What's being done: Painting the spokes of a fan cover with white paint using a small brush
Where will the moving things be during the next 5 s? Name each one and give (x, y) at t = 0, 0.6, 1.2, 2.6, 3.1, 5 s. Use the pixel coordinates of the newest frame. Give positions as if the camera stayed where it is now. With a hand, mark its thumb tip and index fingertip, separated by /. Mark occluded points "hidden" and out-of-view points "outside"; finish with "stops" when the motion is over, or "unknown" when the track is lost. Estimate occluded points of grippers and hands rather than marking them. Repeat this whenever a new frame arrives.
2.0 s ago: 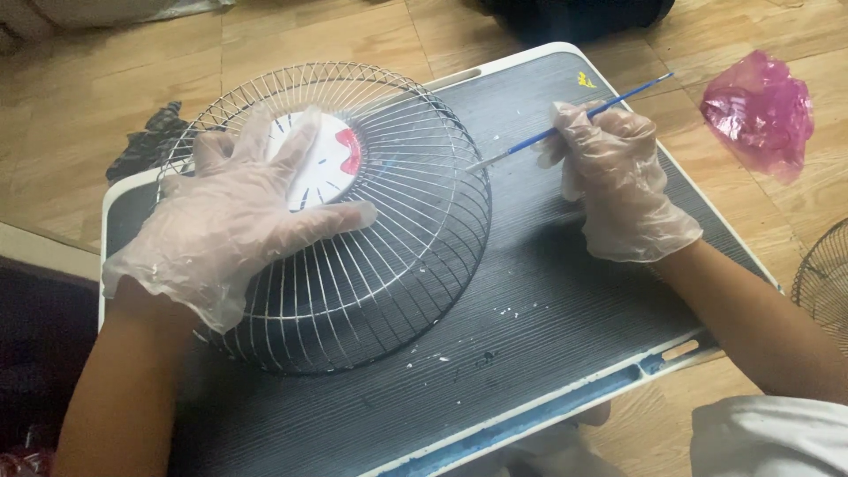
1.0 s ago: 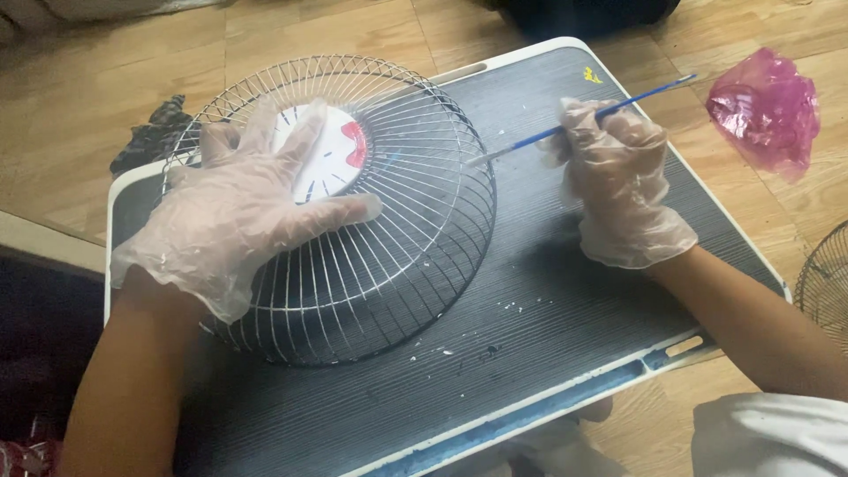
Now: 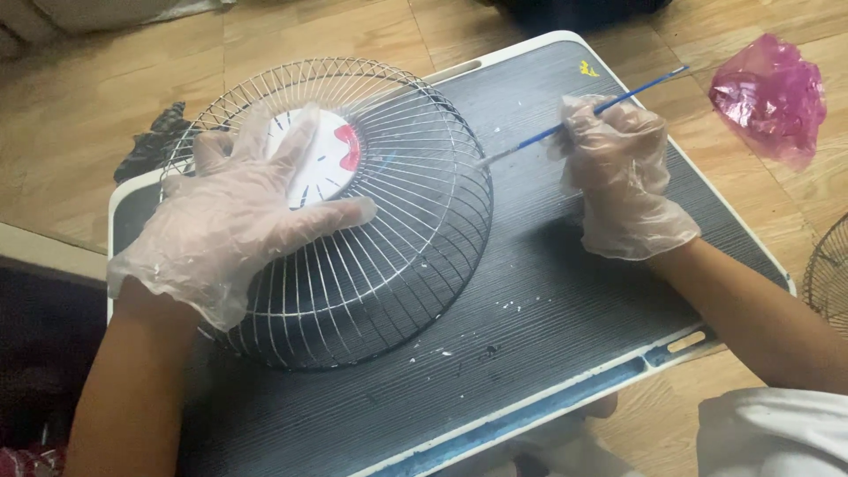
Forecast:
small blue paintbrush: (582, 117) (590, 117) (593, 135) (586, 128) (583, 129) (565, 182)
left hand: (303, 289)/(325, 129) (282, 265)/(350, 172) (206, 291)/(365, 203) (233, 274)/(369, 189) (231, 284)/(366, 191) (207, 293)/(364, 201)
right hand: (570, 110)/(566, 147) (582, 103)/(577, 145) (571, 119)/(563, 133) (567, 119)/(566, 164) (569, 119)/(570, 154) (551, 164)/(541, 181)

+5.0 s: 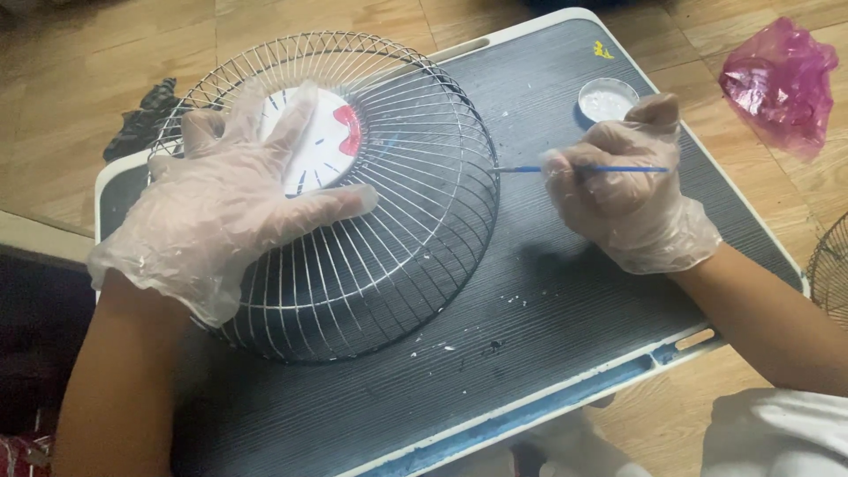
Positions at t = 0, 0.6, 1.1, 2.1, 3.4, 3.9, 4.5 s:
small blue paintbrush: (579, 168) (571, 176) (568, 196) (658, 157) (603, 113) (621, 106) (597, 109)
left hand: (201, 282)/(365, 187) (354, 218)/(312, 104) (304, 278)/(315, 102) (283, 291)/(306, 147) (316, 299)/(323, 153) (317, 304)/(321, 150) (319, 297)/(321, 142)
right hand: (564, 150)/(554, 167) (563, 149)/(542, 160) (569, 155)/(548, 172) (644, 124)/(625, 120) (588, 121)/(588, 123) (609, 105)/(597, 118) (582, 101)/(575, 135)

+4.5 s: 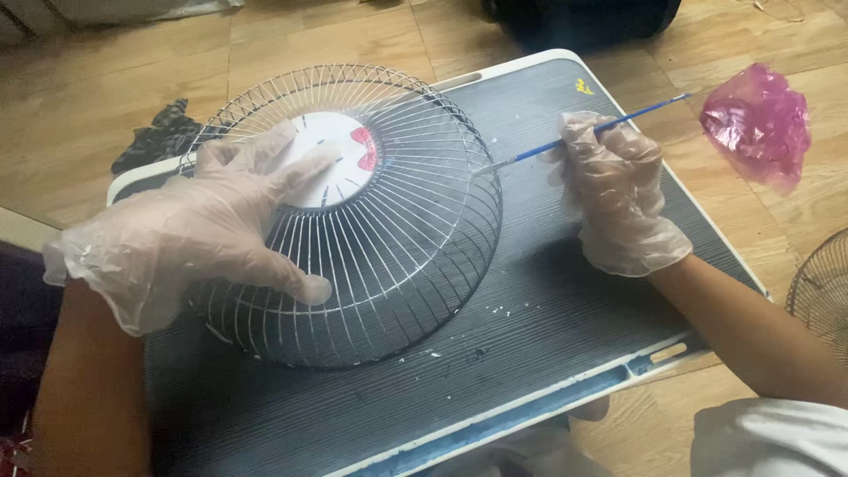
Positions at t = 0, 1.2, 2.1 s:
right hand: (568, 127)/(562, 156) (577, 127)/(578, 168) (575, 126)/(580, 147)

